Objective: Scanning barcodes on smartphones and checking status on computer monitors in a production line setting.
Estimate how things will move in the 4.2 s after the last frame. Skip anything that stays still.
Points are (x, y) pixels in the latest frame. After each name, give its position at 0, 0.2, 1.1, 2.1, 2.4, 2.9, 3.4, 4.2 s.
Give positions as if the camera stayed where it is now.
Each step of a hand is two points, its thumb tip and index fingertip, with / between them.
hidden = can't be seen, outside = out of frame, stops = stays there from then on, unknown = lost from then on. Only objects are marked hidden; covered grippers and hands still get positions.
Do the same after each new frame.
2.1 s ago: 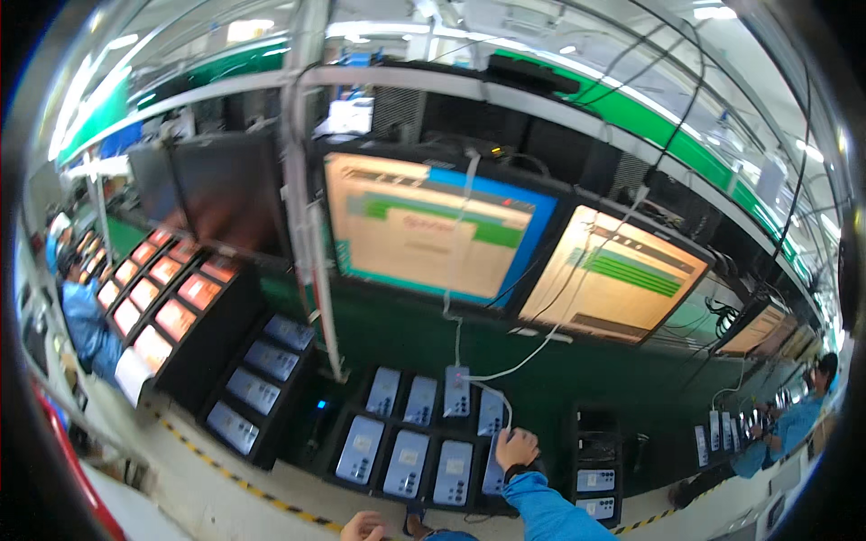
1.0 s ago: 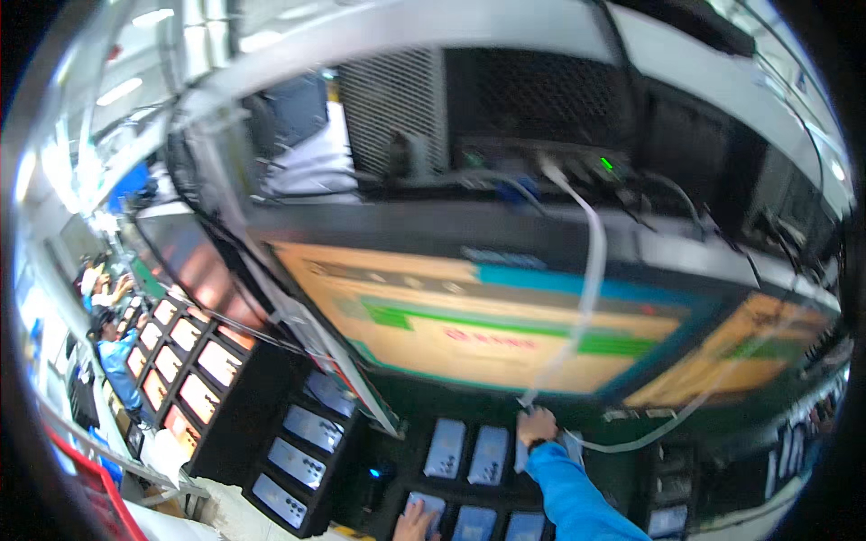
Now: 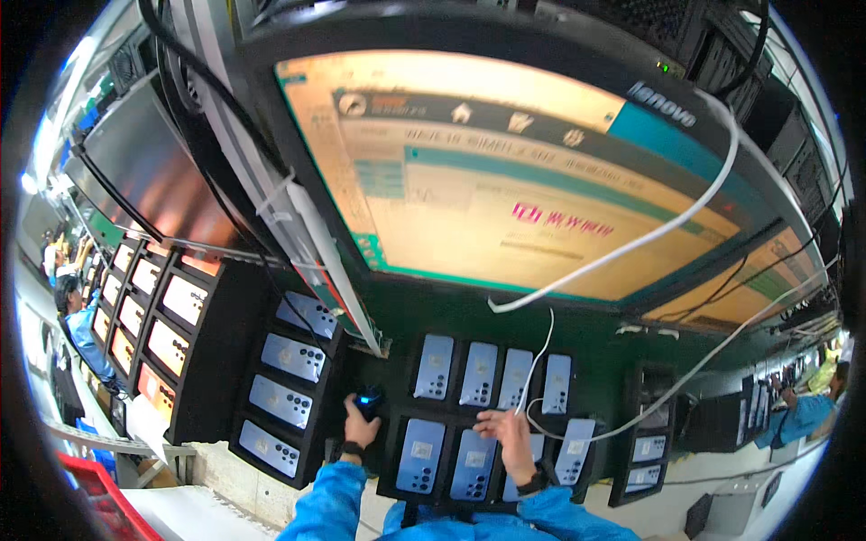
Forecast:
black barcode scanner with blue light: (367, 406) (370, 402) (366, 430) (364, 398) stops
black barcode scanner: hidden hidden hidden hidden hidden hidden (585, 429) (550, 487)
white USB cable: (595, 265) (587, 293) (602, 278) (586, 345) (570, 298) stops
left hand: (374, 420)/(352, 396) (368, 413)/(351, 403) (377, 450)/(371, 451) (425, 469)/(422, 454) (418, 454)/(416, 440) (457, 463)/(461, 447) (505, 463)/(506, 440) (511, 444)/(514, 431)
right hand: (512, 409)/(492, 414) (457, 451)/(444, 450) (427, 432)/(431, 435) (427, 458)/(429, 452) (443, 456)/(447, 441) (578, 429)/(589, 413) (577, 444)/(583, 439) (541, 503)/(542, 494)

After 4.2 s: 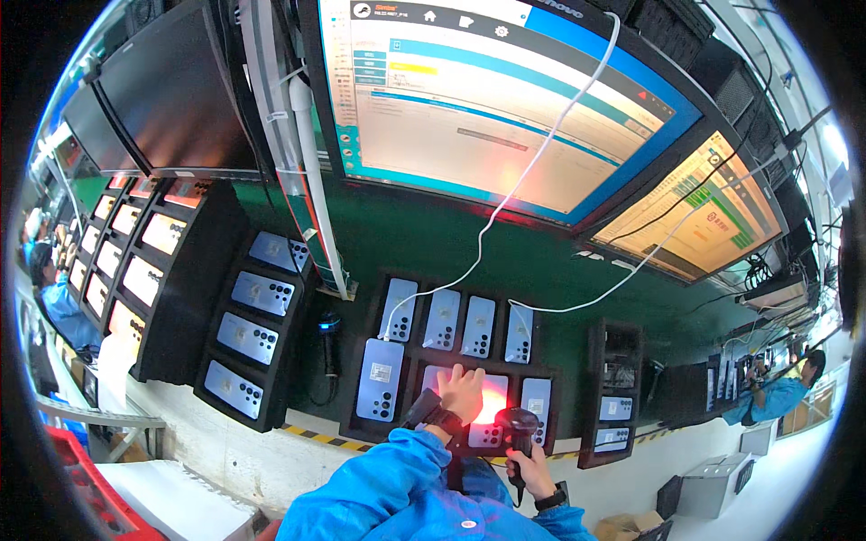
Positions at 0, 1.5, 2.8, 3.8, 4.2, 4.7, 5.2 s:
black barcode scanner: (517, 434) hidden (573, 380) (573, 380) hidden hidden hidden
white USB cable: (629, 276) (619, 272) (614, 279) (592, 275) stops
light blue smartphone: (489, 410) (497, 422) (504, 424) (494, 395) stops
black foam tray of four phones: (459, 323) (459, 323) (459, 323) (459, 323) (459, 333) (466, 288) (485, 242)
left hand: (475, 390)/(477, 376) (487, 420)/(495, 405) (492, 423)/(499, 406) (419, 405)/(415, 383) (422, 405)/(417, 385) (418, 404)/(415, 384) (429, 398)/(426, 382)
right hand: (508, 453)/(509, 443) (511, 361)/(519, 350) (516, 411)/(514, 405) (527, 438)/(531, 429) (527, 340)/(536, 332) (536, 285)/(535, 292) (532, 305)/(539, 302)

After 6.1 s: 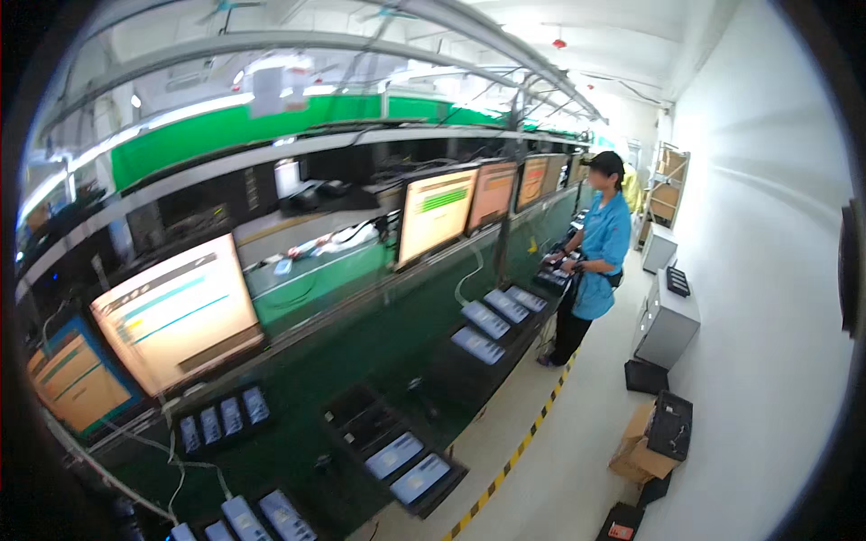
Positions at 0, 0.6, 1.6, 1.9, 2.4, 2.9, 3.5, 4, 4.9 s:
white USB cable: (471, 275) (471, 275) (471, 275) (471, 275) (471, 275) (471, 275) (471, 275) (471, 275) (397, 283)
black foam tray of four phones: (498, 322) (498, 322) (498, 322) (498, 322) (498, 322) (498, 322) (498, 322) (498, 322) (501, 340)
left hand: outside (505, 412)/(503, 409) (461, 319)/(455, 332) (455, 328)/(456, 340) (461, 331)/(458, 337) (470, 332)/(464, 331) (475, 328)/(467, 327) (475, 329)/(467, 329) (473, 380)/(470, 390)
right hand: outside (563, 446)/(558, 447) (488, 309)/(485, 302) (482, 310)/(483, 307) (479, 311)/(482, 308) (478, 314)/(481, 314) (479, 313)/(481, 313) (478, 313)/(482, 315) (541, 307)/(539, 314)

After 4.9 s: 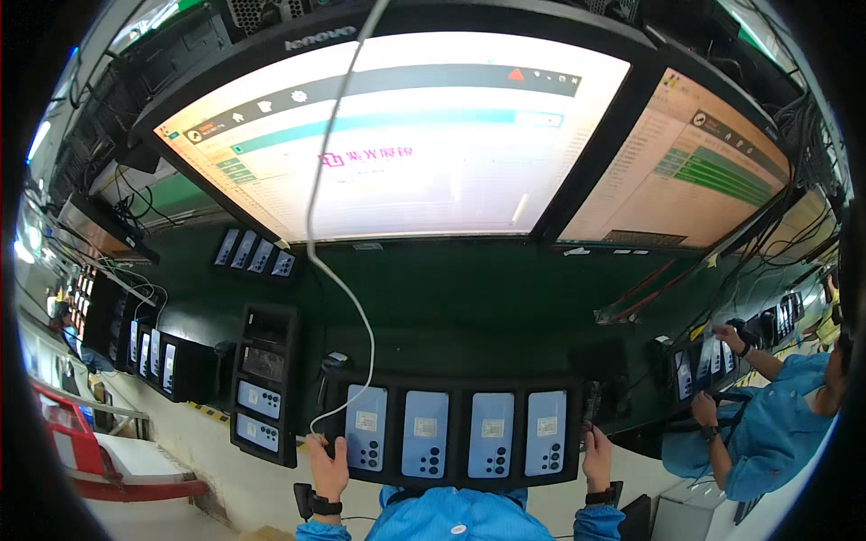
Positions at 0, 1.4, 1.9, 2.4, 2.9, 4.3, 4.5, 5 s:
white USB cable: (314, 257) (259, 376) (225, 381) (294, 259) (501, 284) (446, 211) (452, 194) (341, 236)
light blue smartphone: hidden (344, 410) (344, 410) (344, 410) (344, 410) hidden hidden (368, 423)
black foam tray of four phones: (457, 431) (314, 219) (289, 251) stops
left hand: (340, 440)/(325, 443) (359, 403)/(355, 403) (330, 407)/(339, 406) (362, 392)/(365, 380) (336, 399)/(327, 392) (359, 400)/(356, 391) (402, 410)/(389, 390) (371, 407)/(372, 392)
right hand: (588, 432)/(581, 431) (414, 234)/(407, 236) (372, 262)/(371, 256) (360, 384)/(359, 369) (508, 440)/(490, 451) (437, 389)/(431, 389) (429, 374)/(423, 373) (382, 385)/(381, 385)

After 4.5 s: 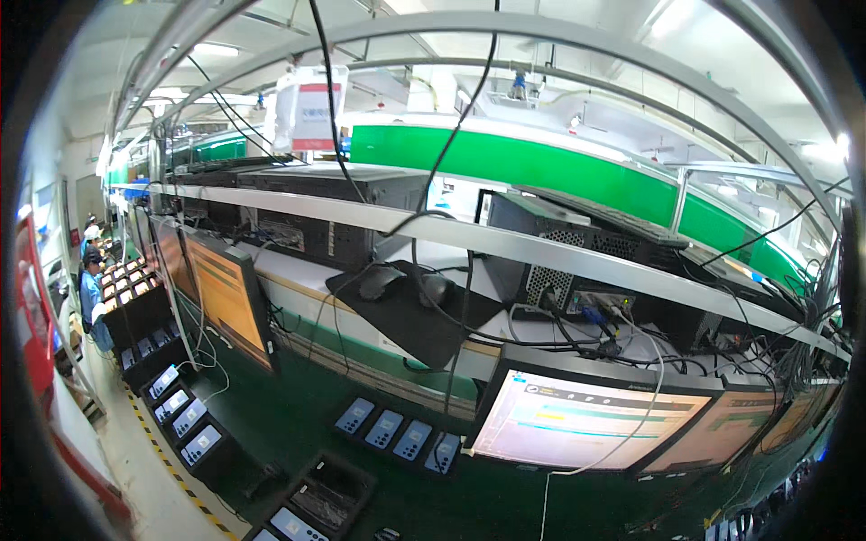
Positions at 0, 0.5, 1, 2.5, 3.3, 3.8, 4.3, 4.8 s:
white USB cable: (616, 446) (574, 464) (553, 471) (583, 472) stops
black USB cable: hidden hidden hidden (609, 540) (609, 540) (607, 537) (656, 530) (645, 540)

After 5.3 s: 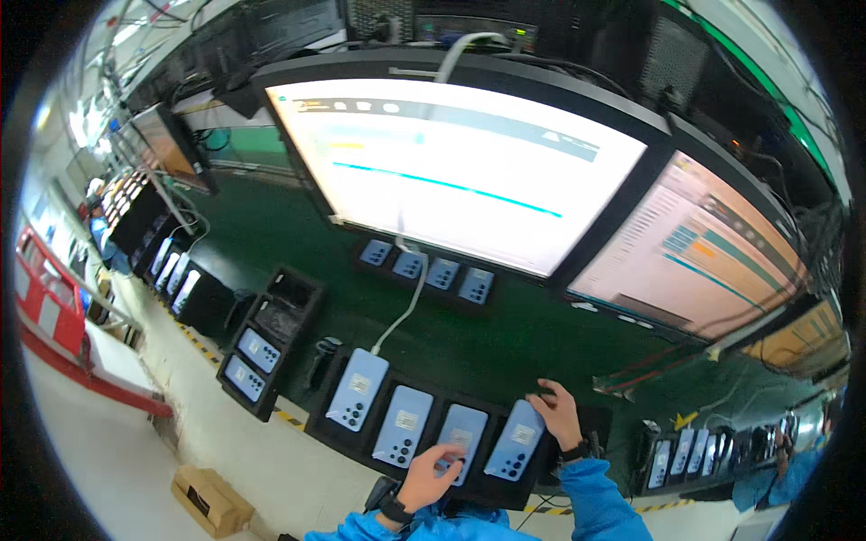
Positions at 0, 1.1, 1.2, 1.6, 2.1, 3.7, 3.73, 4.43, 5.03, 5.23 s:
black barcode scanner with blue light: hidden hidden hidden (167, 245) (167, 245) (184, 258) (187, 259) (162, 273) (183, 261) (178, 249)
white USB cable: hidden (174, 186) (174, 186) (174, 186) (174, 186) (183, 169) (183, 171) (177, 178) (197, 163) (202, 162)
light blue smartphone: (516, 440) (481, 450) (481, 450) (481, 450) (481, 450) hidden hidden hidden hidden hidden
left hand: (460, 465)/(461, 452) (219, 440)/(223, 435) (210, 441)/(214, 437) (181, 414)/(185, 414) (164, 322)/(168, 319) (191, 268)/(191, 267) (194, 268)/(194, 269) (162, 292)/(164, 294) (184, 275)/(184, 270) (182, 263)/(181, 254)
right hand: (536, 400)/(545, 385) (255, 446)/(263, 440) (233, 437)/(240, 431) (192, 389)/(200, 385) (177, 348)/(185, 344) (171, 283)/(184, 272) (171, 283)/(185, 272) (178, 267)/(190, 273) (187, 276)/(192, 279) (193, 277)/(194, 284)

